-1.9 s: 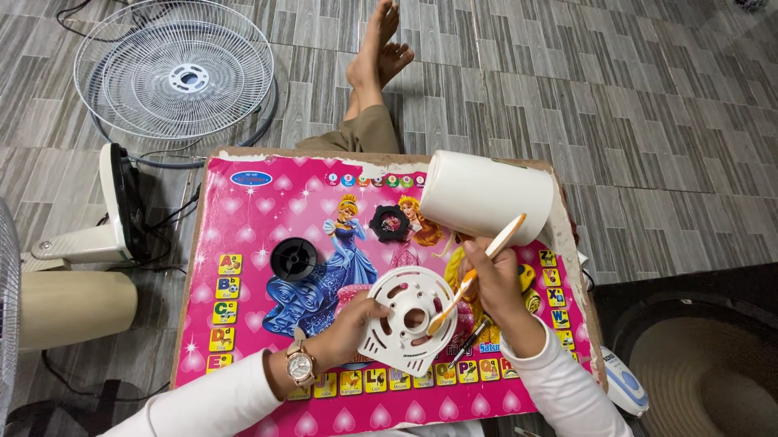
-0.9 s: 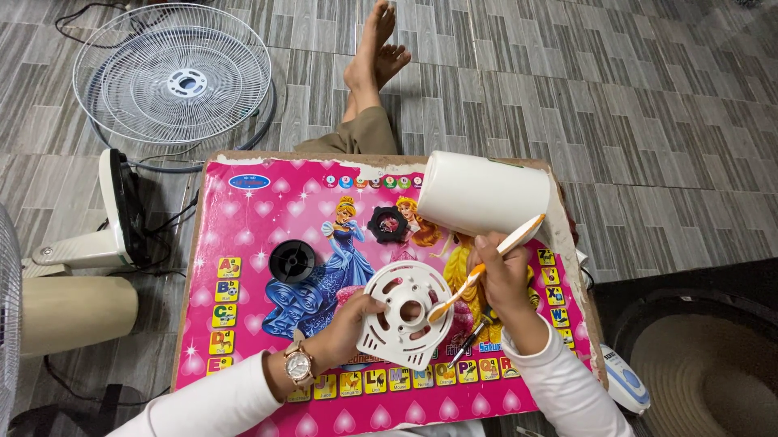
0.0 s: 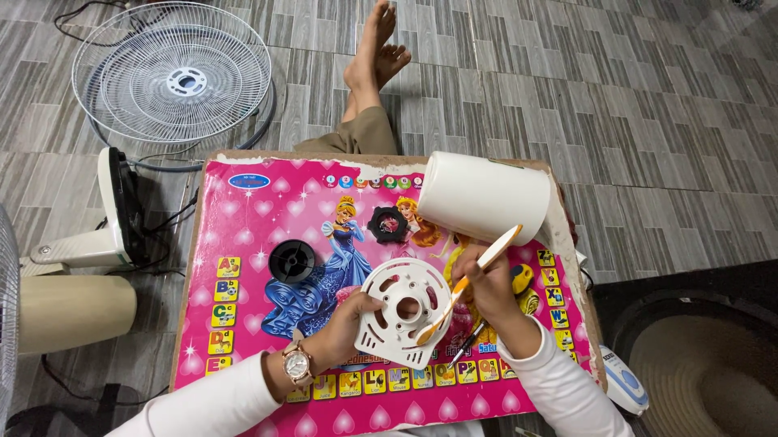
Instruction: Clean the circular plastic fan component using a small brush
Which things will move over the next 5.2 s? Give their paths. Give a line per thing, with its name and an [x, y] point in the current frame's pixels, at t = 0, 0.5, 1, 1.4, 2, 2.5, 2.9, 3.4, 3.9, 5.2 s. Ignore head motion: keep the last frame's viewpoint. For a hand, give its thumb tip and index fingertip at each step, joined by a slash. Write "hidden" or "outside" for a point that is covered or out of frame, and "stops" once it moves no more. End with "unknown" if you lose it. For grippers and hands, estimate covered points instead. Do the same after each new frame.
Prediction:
white and orange toothbrush: [468, 282] [477, 261] [473, 257] [476, 262] [480, 263] [480, 260] [473, 263] [471, 266] [483, 262] [486, 270]
right hand: [471, 265]/[462, 277] [477, 252]/[468, 259] [466, 246]/[462, 264] [467, 255]/[465, 274] [466, 256]/[466, 277] [469, 251]/[468, 274] [460, 258]/[463, 278] [459, 258]/[463, 280] [474, 255]/[471, 276] [479, 269]/[471, 280]

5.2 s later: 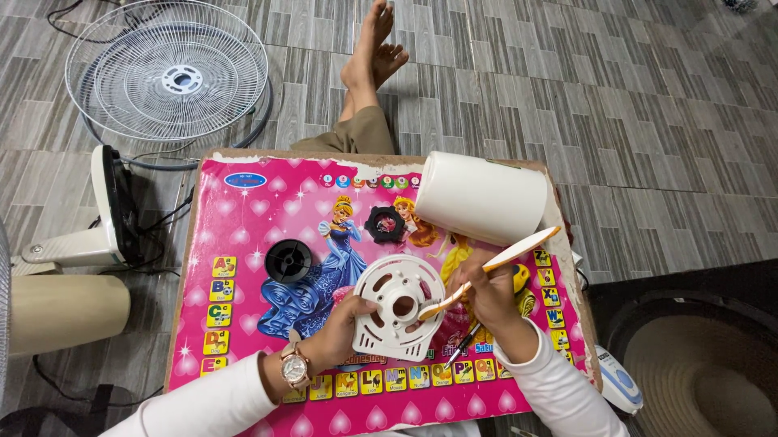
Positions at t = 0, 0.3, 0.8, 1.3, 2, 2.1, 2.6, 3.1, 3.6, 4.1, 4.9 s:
white circular plastic fan cover: [400, 307] [400, 305] [401, 308] [391, 291] [391, 296] [391, 298] [389, 297] [389, 294] [390, 292] [386, 293] [390, 301]
white and orange toothbrush: [485, 271] [498, 259] [492, 264] [443, 253] [464, 247] [472, 260] [479, 279] [469, 305] [466, 270] stops
left hand: [368, 308]/[385, 294] [368, 306]/[390, 293] [370, 309]/[388, 296] [366, 295]/[378, 283] [369, 290]/[383, 290] [374, 289]/[376, 287] [373, 285]/[370, 281] [373, 284]/[370, 282] [373, 294]/[382, 292] [365, 298]/[379, 283] [369, 302]/[379, 294]
right hand: [478, 270]/[470, 280] [491, 251]/[489, 260] [482, 249]/[483, 273] [446, 265]/[434, 268] [456, 275]/[448, 266] [442, 276]/[447, 280] [412, 291]/[430, 293] [409, 282]/[425, 301] [416, 271]/[432, 287] [420, 271]/[435, 282] [416, 282]/[432, 293]

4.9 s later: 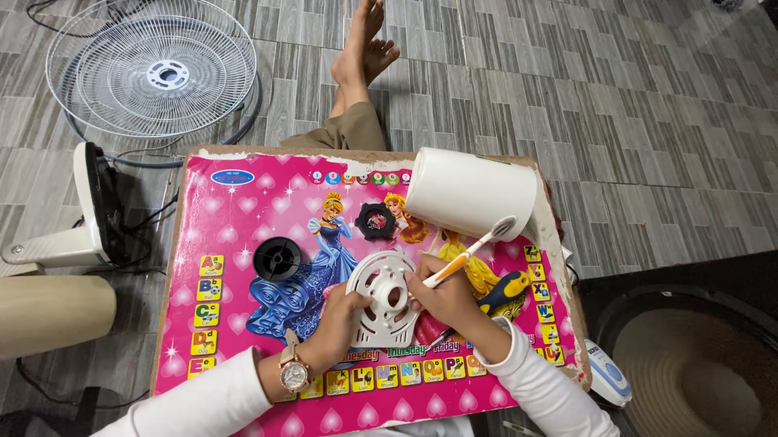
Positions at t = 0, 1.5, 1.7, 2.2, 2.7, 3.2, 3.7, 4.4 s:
white circular plastic fan cover: [383, 299] [383, 301] [381, 293] [379, 280] [386, 289] [393, 300] [387, 285] [394, 290]
white and orange toothbrush: [459, 261] [446, 275] [465, 261] [484, 248] [469, 259] [506, 267] [480, 263] [482, 267]
left hand: [362, 300]/[373, 291] [362, 306]/[379, 296] [355, 299]/[370, 284] [355, 285]/[358, 280] [361, 288]/[358, 282] [368, 288]/[369, 292] [356, 289]/[375, 275] [365, 304]/[377, 283]
right hand: [409, 279]/[425, 289] [405, 282]/[416, 291] [415, 275]/[430, 283] [461, 256]/[454, 247] [489, 277]/[450, 246] [529, 270]/[489, 255] [471, 242]/[468, 261] [477, 256]/[469, 267]

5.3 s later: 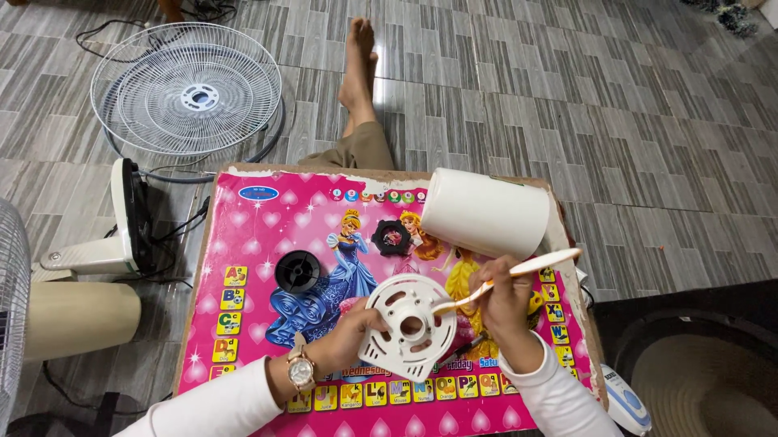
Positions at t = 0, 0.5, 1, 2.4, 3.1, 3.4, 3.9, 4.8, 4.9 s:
white and orange toothbrush: [501, 279] [489, 286] [490, 282] [478, 287] [493, 284] stops
left hand: [377, 327]/[392, 306] [375, 322]/[390, 307] [377, 326]/[389, 310] [372, 318]/[386, 301] [373, 316]/[385, 300] [374, 318]/[388, 301] [376, 314]/[385, 302] stops
right hand: [498, 268]/[489, 281] [482, 274]/[477, 290] [486, 267]/[481, 282] [473, 274]/[472, 289] [482, 271]/[477, 286] [481, 276]/[493, 278] [481, 272]/[492, 281] stops

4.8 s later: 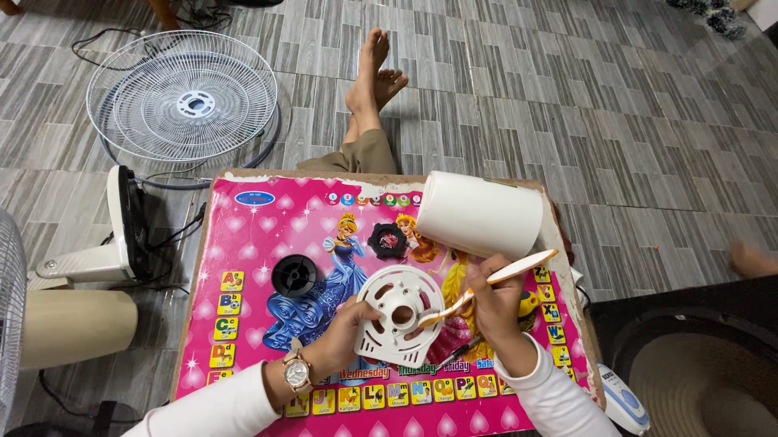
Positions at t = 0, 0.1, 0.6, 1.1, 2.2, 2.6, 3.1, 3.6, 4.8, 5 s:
white and orange toothbrush: [483, 284] [487, 283] [480, 284] [477, 284] [484, 282] [478, 284] [483, 282] [481, 280] [483, 277] [464, 287]
right hand: [473, 270]/[484, 281] [475, 270]/[485, 280] [469, 271]/[479, 279] [465, 273]/[475, 281] [469, 271]/[478, 280] [466, 272]/[476, 280] [472, 272]/[471, 282] [472, 269]/[473, 280] [470, 266]/[469, 279] [454, 275]/[455, 287]

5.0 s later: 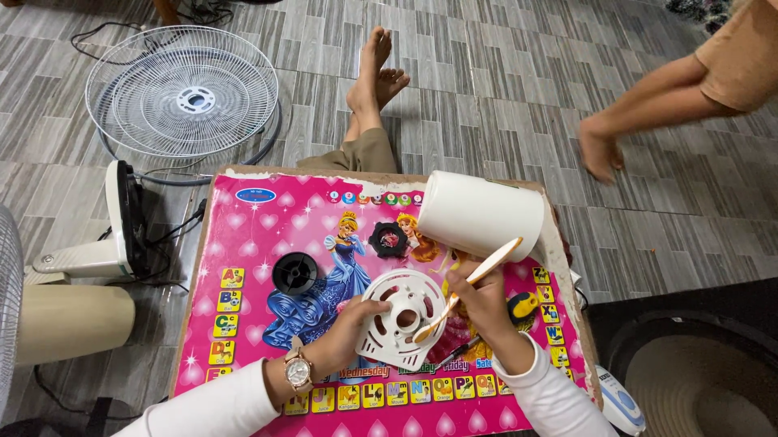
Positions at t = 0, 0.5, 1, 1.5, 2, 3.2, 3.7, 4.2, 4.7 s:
white and orange toothbrush: [466, 286] [482, 279] [482, 277] [484, 279] [476, 282] [476, 279] [482, 276] [480, 278] [498, 272]
right hand: [455, 275]/[456, 287] [471, 267]/[472, 279] [470, 266]/[471, 278] [473, 267]/[473, 278] [466, 270]/[467, 284] [467, 266]/[465, 281] [471, 265]/[471, 276] [472, 265]/[469, 275] [498, 261]/[489, 274]

